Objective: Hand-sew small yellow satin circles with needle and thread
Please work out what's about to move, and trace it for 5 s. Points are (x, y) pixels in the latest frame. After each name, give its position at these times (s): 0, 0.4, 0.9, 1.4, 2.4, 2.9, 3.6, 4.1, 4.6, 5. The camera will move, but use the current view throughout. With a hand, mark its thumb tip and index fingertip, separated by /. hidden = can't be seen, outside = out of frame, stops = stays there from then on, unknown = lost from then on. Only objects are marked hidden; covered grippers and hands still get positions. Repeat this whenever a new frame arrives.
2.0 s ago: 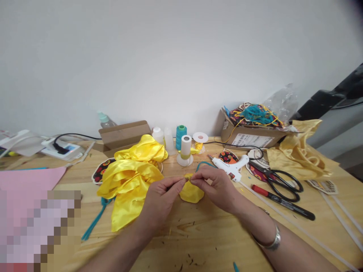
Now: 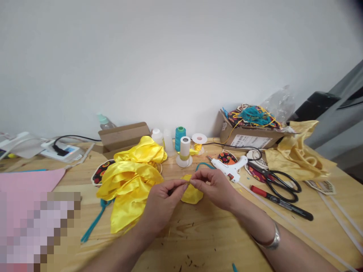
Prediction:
right hand: (192, 181)/(190, 185) (193, 178)/(191, 184) (191, 180)/(189, 183) (191, 180)/(190, 184) (187, 188)/(191, 196) (187, 185)/(191, 196) (189, 186)/(188, 189) (188, 182)/(195, 191) (192, 181)/(191, 185) (194, 180)/(191, 184)

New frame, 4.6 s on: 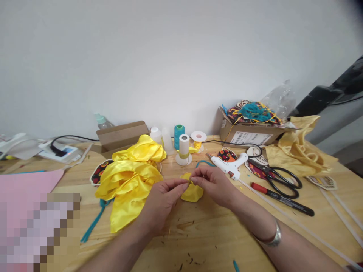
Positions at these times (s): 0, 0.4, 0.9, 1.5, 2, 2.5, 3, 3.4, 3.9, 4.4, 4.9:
left hand: (190, 184)/(193, 183) (190, 184)/(193, 184) (188, 181)/(191, 179) (187, 180)/(189, 181) (185, 179)/(187, 178) (188, 183)/(191, 186) (190, 183)/(192, 186) (186, 182)/(188, 186) (186, 182)/(188, 184) (186, 182)/(188, 186) (184, 180)/(185, 182)
right hand: (191, 179)/(190, 184) (193, 178)/(190, 182) (192, 176)/(191, 179) (190, 180)/(189, 184) (192, 175)/(193, 183) (188, 183)/(185, 183) (192, 177)/(192, 183) (192, 182)/(186, 176) (194, 171)/(192, 175) (192, 178)/(191, 179) (189, 179)/(187, 181)

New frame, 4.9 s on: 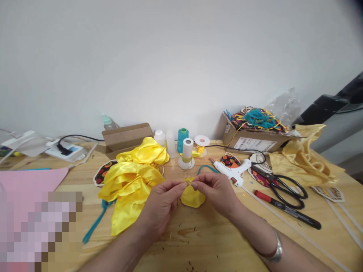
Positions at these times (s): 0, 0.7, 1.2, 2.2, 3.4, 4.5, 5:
left hand: (188, 185)/(188, 186) (189, 184)/(191, 181) (189, 183)/(189, 184) (193, 188)/(194, 192) (192, 191)/(196, 193) (187, 183)/(187, 185) (187, 182)/(187, 185)
right hand: (192, 184)/(190, 185) (192, 186)/(190, 193) (190, 189)/(188, 195) (196, 183)/(193, 188) (193, 188)/(193, 193) (192, 186)/(189, 187) (192, 188)/(189, 192)

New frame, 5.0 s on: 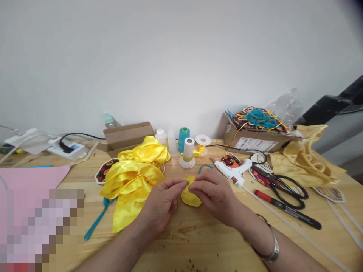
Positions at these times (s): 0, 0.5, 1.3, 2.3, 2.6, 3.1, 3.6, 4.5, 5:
left hand: (189, 181)/(188, 184) (193, 189)/(197, 190) (192, 187)/(196, 186) (190, 189)/(191, 189) (190, 187)/(193, 190) (190, 188)/(192, 192) stops

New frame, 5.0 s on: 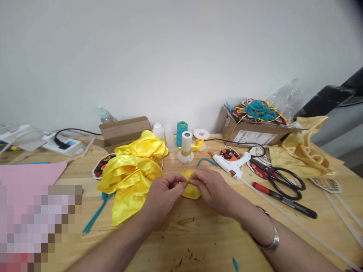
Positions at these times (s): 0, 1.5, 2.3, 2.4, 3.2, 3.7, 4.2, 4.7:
left hand: (188, 182)/(188, 186) (188, 180)/(190, 185) (188, 181)/(188, 182) (188, 181)/(189, 183) (185, 186)/(190, 178) (184, 185)/(189, 184) (183, 181)/(188, 188) (183, 179)/(187, 185)

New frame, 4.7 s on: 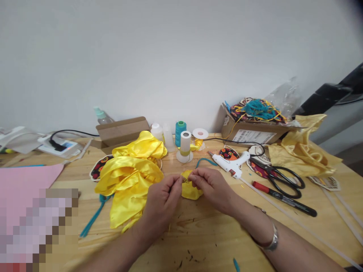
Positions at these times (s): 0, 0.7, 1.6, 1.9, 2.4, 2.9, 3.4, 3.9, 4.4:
right hand: (191, 176)/(192, 186) (185, 185)/(189, 189) (188, 183)/(192, 188) (188, 183)/(191, 187) (189, 174)/(188, 185) (184, 184)/(189, 191) (187, 178)/(191, 185) (190, 174)/(192, 181) (194, 165)/(193, 176)

